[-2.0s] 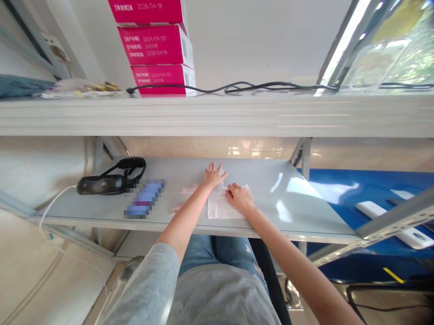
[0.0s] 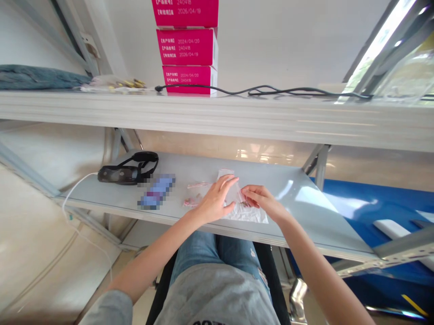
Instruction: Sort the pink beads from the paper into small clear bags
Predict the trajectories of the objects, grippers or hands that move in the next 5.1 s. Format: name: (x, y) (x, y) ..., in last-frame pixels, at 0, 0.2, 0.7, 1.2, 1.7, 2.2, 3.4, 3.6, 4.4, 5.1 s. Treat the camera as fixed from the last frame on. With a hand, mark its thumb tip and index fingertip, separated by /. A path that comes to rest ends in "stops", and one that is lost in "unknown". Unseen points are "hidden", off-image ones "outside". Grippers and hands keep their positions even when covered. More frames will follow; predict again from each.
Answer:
small clear zip bag: (235, 194) (242, 195) (248, 200) (244, 200) (244, 200) (239, 188) (238, 183) (239, 184) (237, 188) (226, 171)
left hand: (234, 202)/(240, 179) (242, 201)/(249, 178) (249, 191)/(243, 196) (242, 192)/(242, 201) (241, 193)/(239, 202) (227, 192)/(225, 188) (244, 198)/(242, 189) (244, 198)/(236, 183) (242, 185)/(240, 183) (226, 176)/(223, 168)
right hand: (243, 190)/(245, 201) (249, 189)/(251, 199) (251, 190)/(250, 195) (251, 194)/(249, 198) (252, 193)/(245, 192) (250, 186)/(243, 190) (249, 183)/(249, 193) (248, 184)/(249, 195) (244, 186)/(248, 200) (243, 186)/(249, 197)

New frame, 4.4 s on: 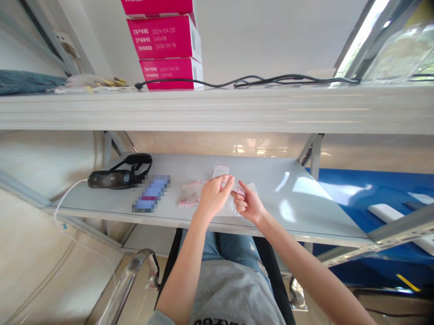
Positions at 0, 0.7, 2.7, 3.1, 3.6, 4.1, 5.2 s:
small clear zip bag: (231, 184) (218, 168) (219, 167) (219, 170) stops
small clear zip bag: (193, 188) (193, 188) (193, 188) (193, 188) (198, 191) (227, 189) (236, 196)
left hand: (235, 181)/(234, 179) (219, 173)/(216, 165) (222, 174)/(212, 163) (194, 184)/(187, 177) (190, 192)/(188, 186) (225, 184)/(227, 187) (236, 193)/(235, 201)
right hand: (239, 182)/(243, 195) (238, 181)/(245, 192) (224, 168)/(224, 172) (226, 173)/(229, 170) (241, 186)/(239, 188) (237, 188)/(233, 190) (246, 189)/(245, 192)

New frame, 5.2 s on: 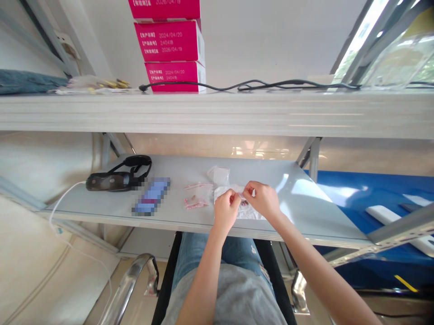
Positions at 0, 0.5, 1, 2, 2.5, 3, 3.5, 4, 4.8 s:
small clear zip bag: (240, 199) (238, 198) (234, 188) (238, 191) (240, 191) (239, 196) (236, 193) (228, 194) (226, 194)
pink beads: (244, 202) (244, 202) (244, 202) hidden hidden hidden (240, 198) (239, 195) (238, 190)
left hand: (238, 195)/(238, 204) (237, 197)/(237, 204) (230, 192)/(226, 186) (223, 188)/(225, 186) (238, 196)/(237, 184) (232, 191)/(235, 193) (222, 187)/(223, 183) (218, 187)/(219, 183) (217, 188)/(217, 183)
right hand: (248, 191)/(246, 194) (245, 195)/(238, 197) (243, 187)/(238, 188) (247, 182)/(242, 189) (245, 184)/(246, 194) (244, 185)/(250, 198) (238, 185)/(240, 192) (236, 189)/(236, 191) (235, 189)/(235, 191)

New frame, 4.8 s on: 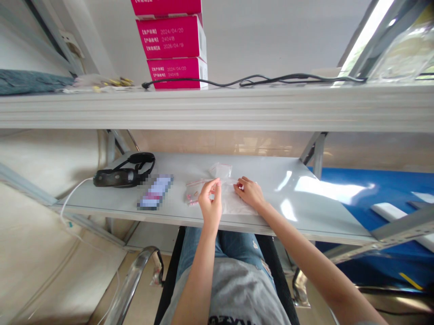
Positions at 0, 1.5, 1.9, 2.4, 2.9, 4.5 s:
small clear zip bag: (227, 188) (219, 168) (224, 172) (224, 171) (225, 172) (222, 175)
left hand: (219, 184)/(219, 179) (214, 158)/(209, 157) (222, 165)/(218, 161) (220, 166)/(217, 162) (223, 168)/(219, 164) (222, 183)/(223, 178)
right hand: (237, 185)/(237, 188) (223, 165)/(223, 162) (232, 168)/(232, 169) (229, 164)/(229, 164) (231, 171)/(231, 167) (221, 168)/(220, 166)

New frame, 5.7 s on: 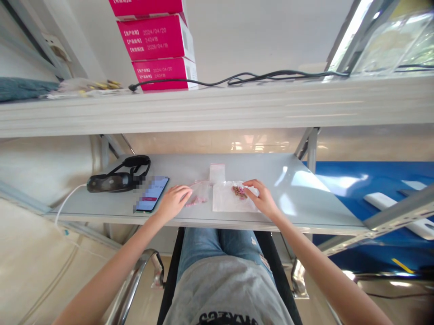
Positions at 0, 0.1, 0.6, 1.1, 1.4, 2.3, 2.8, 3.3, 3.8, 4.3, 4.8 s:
small clear zip bag: (197, 189) (196, 180) (230, 182) (230, 181) (234, 181) (239, 187) (239, 191) (235, 184) (234, 184) (229, 186) (230, 180)
left hand: (192, 193)/(194, 193) (190, 184)/(193, 185) (221, 175)/(222, 177) (222, 177)/(223, 179) (229, 180)/(224, 176) (238, 183)/(237, 186) (234, 184)/(236, 185) (231, 182)/(231, 181) (223, 187)/(224, 187) (217, 186)/(217, 185) (224, 188)/(226, 187)
right hand: (246, 189)/(243, 187) (246, 188)/(243, 187) (243, 178)/(240, 182) (241, 176)/(243, 184) (242, 173)/(244, 180) (239, 179)/(242, 188) (241, 183)/(242, 188) (245, 181)/(243, 180) (246, 178)/(246, 181) (238, 179)/(234, 184) (242, 177)/(233, 182)

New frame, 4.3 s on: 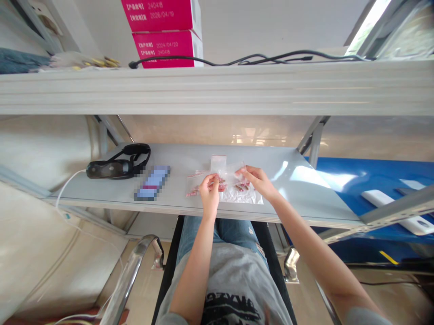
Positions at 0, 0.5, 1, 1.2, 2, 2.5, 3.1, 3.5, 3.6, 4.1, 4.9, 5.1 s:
small clear zip bag: (231, 177) (232, 171) (234, 172) (235, 175) (234, 180) (234, 179) (227, 180) (226, 181) (226, 181) (226, 181) (222, 181) (220, 181)
pink beads: (241, 187) hidden hidden hidden hidden hidden (239, 183) hidden hidden hidden hidden (252, 182)
left hand: (219, 176)/(218, 176) (226, 179)/(228, 178) (235, 183)/(234, 172) (238, 184)/(236, 172) (232, 179)/(235, 180) (228, 177)/(230, 175) (215, 176)/(218, 174) (214, 176)/(217, 175) (214, 176)/(217, 175) (215, 175)/(218, 174) (212, 176)/(214, 174) (210, 176)/(212, 174)
right hand: (241, 170)/(236, 175) (244, 168)/(235, 173) (244, 170)/(241, 178) (243, 171)/(242, 180) (241, 172)/(245, 183) (242, 172)/(247, 183) (237, 171)/(241, 181) (233, 178)/(233, 178) (234, 178)/(233, 178) (233, 178)/(234, 178) (226, 183)/(227, 183) (224, 185)/(225, 187)

